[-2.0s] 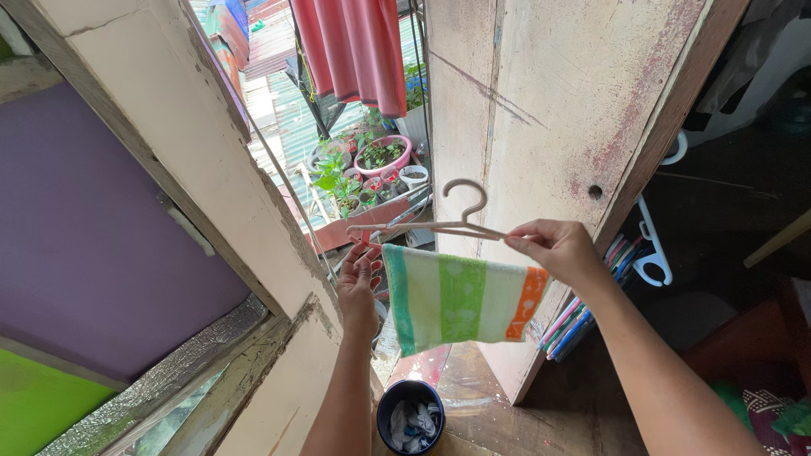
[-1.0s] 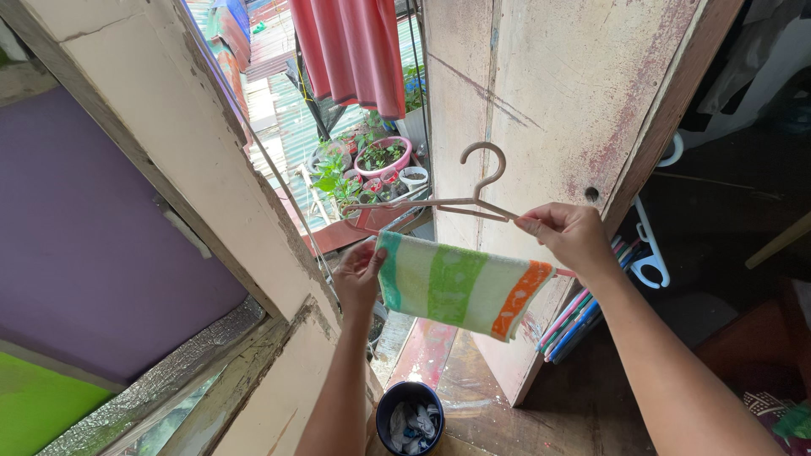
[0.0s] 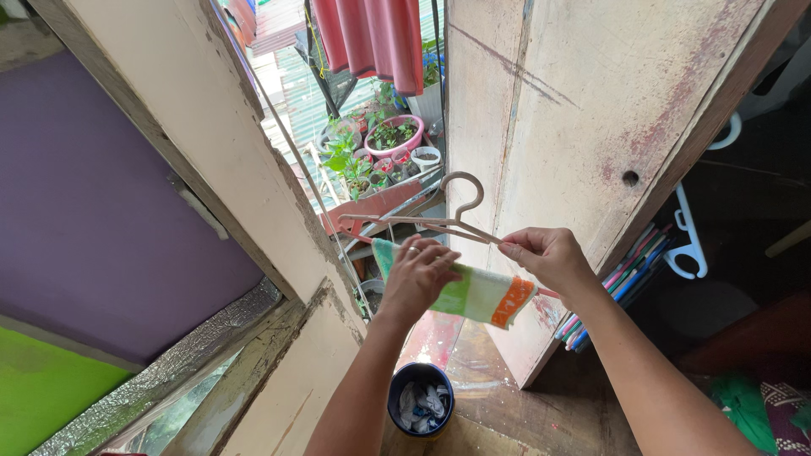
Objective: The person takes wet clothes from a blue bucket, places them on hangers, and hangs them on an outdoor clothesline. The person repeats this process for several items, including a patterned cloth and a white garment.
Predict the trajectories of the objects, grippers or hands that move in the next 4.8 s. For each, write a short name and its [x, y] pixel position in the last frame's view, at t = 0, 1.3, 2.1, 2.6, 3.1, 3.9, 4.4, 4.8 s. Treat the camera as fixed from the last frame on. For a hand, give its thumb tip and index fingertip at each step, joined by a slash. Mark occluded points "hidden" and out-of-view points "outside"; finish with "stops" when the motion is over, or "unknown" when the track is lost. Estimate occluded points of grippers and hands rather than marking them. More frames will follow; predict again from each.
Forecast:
pale pink plastic hanger: [456, 224] [464, 330] [471, 334] [469, 334] [465, 332] [454, 333] [445, 317] [424, 293]
green, white and orange striped towel: [459, 289] [456, 354] [459, 353] [456, 355] [453, 352] [444, 356] [436, 350] [399, 304]
blue camouflage cloth: hidden hidden hidden [418, 392] [417, 397] [414, 407] [409, 382] [420, 366]
blue camouflage cloth: hidden hidden hidden [418, 392] [417, 397] [414, 407] [409, 382] [420, 366]
left hand: [460, 273]/[460, 256] [416, 363]/[418, 359] [425, 421]/[419, 417] [409, 384]/[411, 382] [433, 439]/[433, 432] [417, 391]/[411, 392] [410, 363]/[421, 361] [428, 339]/[432, 333]
right hand: [504, 250]/[503, 249] [489, 352]/[491, 348] [489, 355]/[491, 350] [486, 356]/[488, 351] [482, 353]/[484, 348] [475, 355]/[477, 350] [465, 364]/[464, 356] [443, 346]/[450, 338]

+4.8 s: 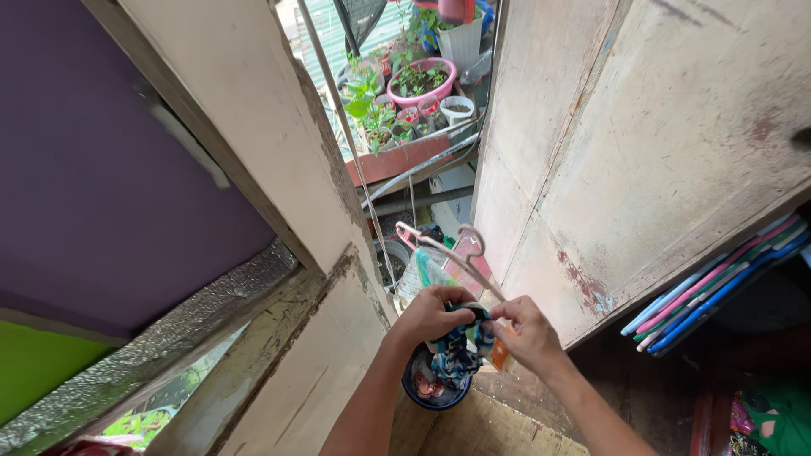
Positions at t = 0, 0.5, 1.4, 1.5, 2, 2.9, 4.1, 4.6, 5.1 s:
pale pink plastic hanger: [465, 265] [500, 213] [489, 196] [481, 193] [483, 165] [564, 190] [607, 190] [611, 190] [590, 204]
green, white and orange striped towel: [437, 275] [471, 256] [461, 219] [507, 274] [523, 253] [559, 271] [582, 295] [590, 289] [584, 322]
blue camouflage cloth: [457, 343] [457, 295] [475, 289] [473, 281] [494, 249] [429, 250] [474, 247] [489, 275] [485, 304]
blue camouflage cloth: [457, 343] [457, 295] [478, 298] [473, 290] [492, 283] [434, 310] [457, 316] [478, 332] [487, 345]
left hand: [469, 316]/[473, 310] [442, 314]/[436, 308] [495, 235]/[494, 245] [487, 225]/[486, 238] [494, 258]/[471, 206] [419, 232]/[404, 186] [440, 228]/[454, 202] [492, 232]/[489, 182] [517, 265]/[506, 236]
right hand: [484, 325]/[490, 316] [514, 284]/[521, 279] [504, 276]/[516, 224] [512, 255]/[509, 244] [528, 222]/[525, 214] [631, 229]/[630, 210] [691, 237]/[689, 213] [691, 239]/[688, 218] [667, 242]/[664, 227]

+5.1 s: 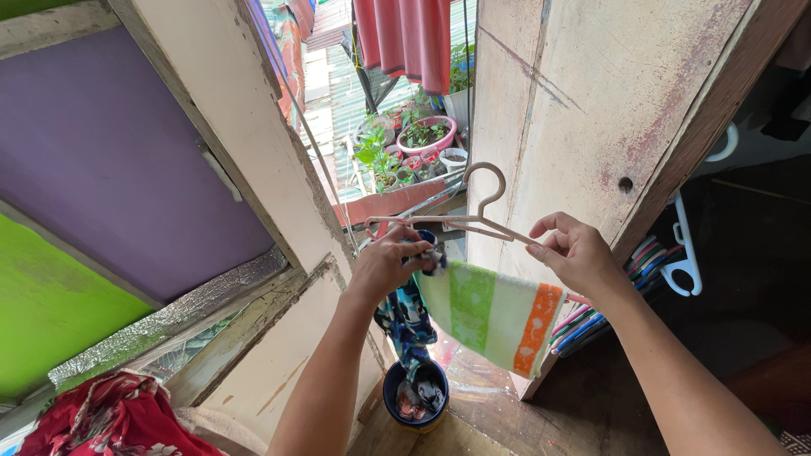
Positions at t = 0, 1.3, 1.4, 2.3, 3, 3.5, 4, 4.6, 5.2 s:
pale pink plastic hanger: [479, 220] [486, 215] [485, 215] [479, 214] [497, 207] [495, 201] [473, 206] [438, 201] [427, 193]
green, white and orange striped towel: [474, 308] [470, 294] [472, 296] [470, 303] [481, 289] [482, 283] [472, 281] [453, 273] [422, 248]
blue camouflage cloth: [408, 294] [387, 283] [389, 283] [390, 302] [396, 280] [402, 277] [414, 250] [380, 226] [376, 236]
blue camouflage cloth: [407, 326] [382, 321] [385, 319] [383, 323] [367, 327] [374, 316] [398, 345] [423, 296] [493, 326]
left hand: [431, 265]/[429, 244] [376, 227]/[365, 233] [378, 230]/[371, 232] [383, 233]/[384, 226] [368, 236]/[374, 232] [397, 252]/[392, 239] [381, 295]/[381, 281] [424, 266]/[434, 246] [473, 290]/[482, 281]
right hand: [530, 249]/[531, 239] [534, 245]/[534, 238] [533, 244]/[533, 237] [531, 241]/[532, 236] [549, 231]/[545, 222] [543, 227]/[542, 219] [513, 240]/[512, 232] [480, 229]/[479, 218] [474, 214]/[469, 209]

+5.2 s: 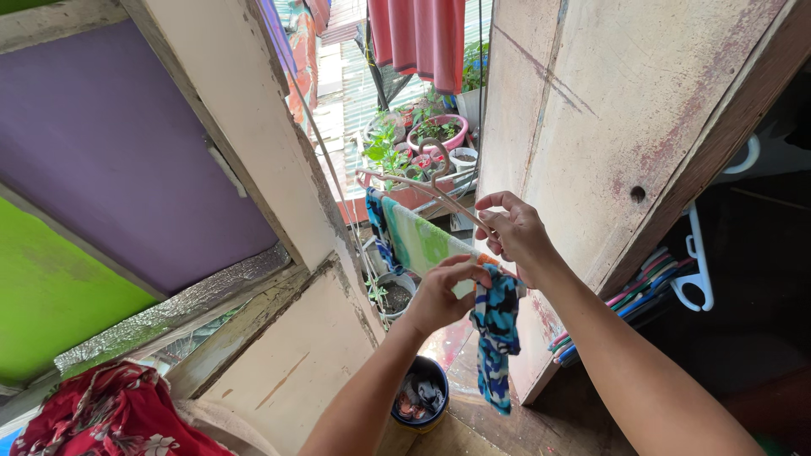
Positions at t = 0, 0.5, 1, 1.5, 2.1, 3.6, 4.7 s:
pale pink plastic hanger: [435, 190] [422, 201] [415, 198] [407, 215] [400, 230] [422, 192] [424, 170]
green, white and orange striped towel: [427, 246] [418, 258] [408, 250] [402, 273] [392, 292] [410, 256] [425, 249]
blue camouflage cloth: [380, 232] [360, 248] [360, 235] [352, 269] [347, 294] [357, 248] [368, 223]
blue camouflage cloth: [497, 329] [494, 313] [485, 319] [486, 312] [480, 316] [505, 300] [507, 289]
left hand: [477, 291]/[487, 282] [487, 286]/[497, 274] [488, 279]/[510, 267] [492, 271]/[493, 261] [489, 274]/[492, 271] [508, 278]/[513, 258] [483, 249]/[486, 229]
right hand: [482, 213]/[477, 208] [486, 215]/[480, 211] [474, 225]/[471, 210] [464, 242]/[461, 226] [457, 249]/[454, 236] [480, 228]/[473, 215] [497, 209]/[509, 231]

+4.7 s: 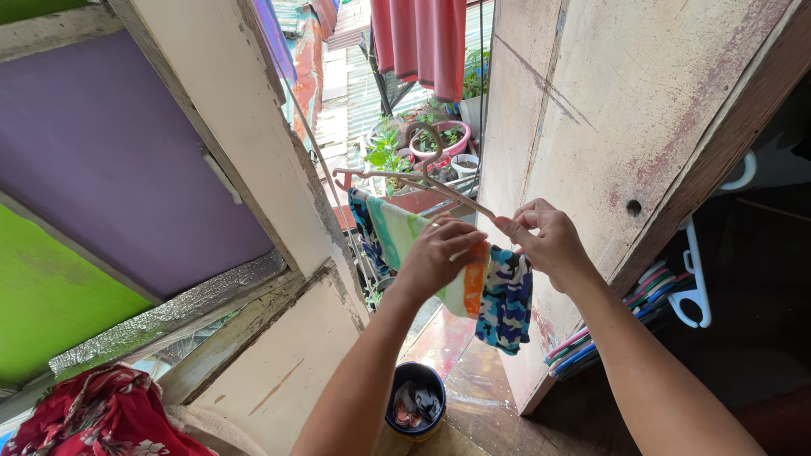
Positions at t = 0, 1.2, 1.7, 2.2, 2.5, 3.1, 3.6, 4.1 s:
pale pink plastic hanger: [424, 179] [453, 151] [436, 91] [405, 17] outside outside outside outside
green, white and orange striped towel: [424, 257] [455, 240] [427, 178] [390, 103] [381, 56] outside outside outside
blue camouflage cloth: [367, 231] [383, 202] [361, 139] [333, 58] [321, 26] outside outside outside
blue camouflage cloth: [506, 299] [514, 282] [482, 212] [437, 129] [423, 79] outside outside outside
left hand: [483, 258]/[486, 239] [475, 168]/[481, 169] [458, 107]/[464, 110] [429, 33]/[435, 35] outside outside outside outside
right hand: [496, 219]/[509, 241] [523, 215]/[523, 221] [515, 177]/[512, 162] [477, 98]/[474, 86] [462, 41]/[456, 39] outside outside outside

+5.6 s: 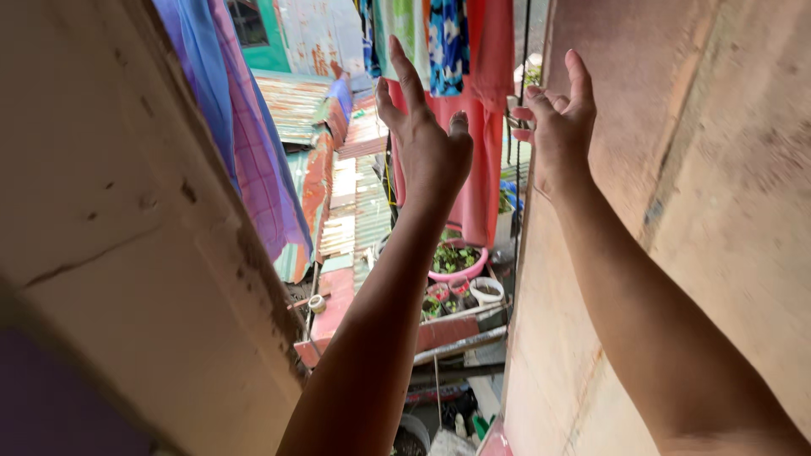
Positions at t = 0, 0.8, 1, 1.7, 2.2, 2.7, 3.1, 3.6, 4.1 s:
left hand: [452, 122]/[387, 42] [505, 449]/[547, 408] outside outside outside outside outside outside outside
right hand: [533, 92]/[572, 53] [584, 441]/[648, 374] outside/[641, 445] outside outside outside outside outside outside

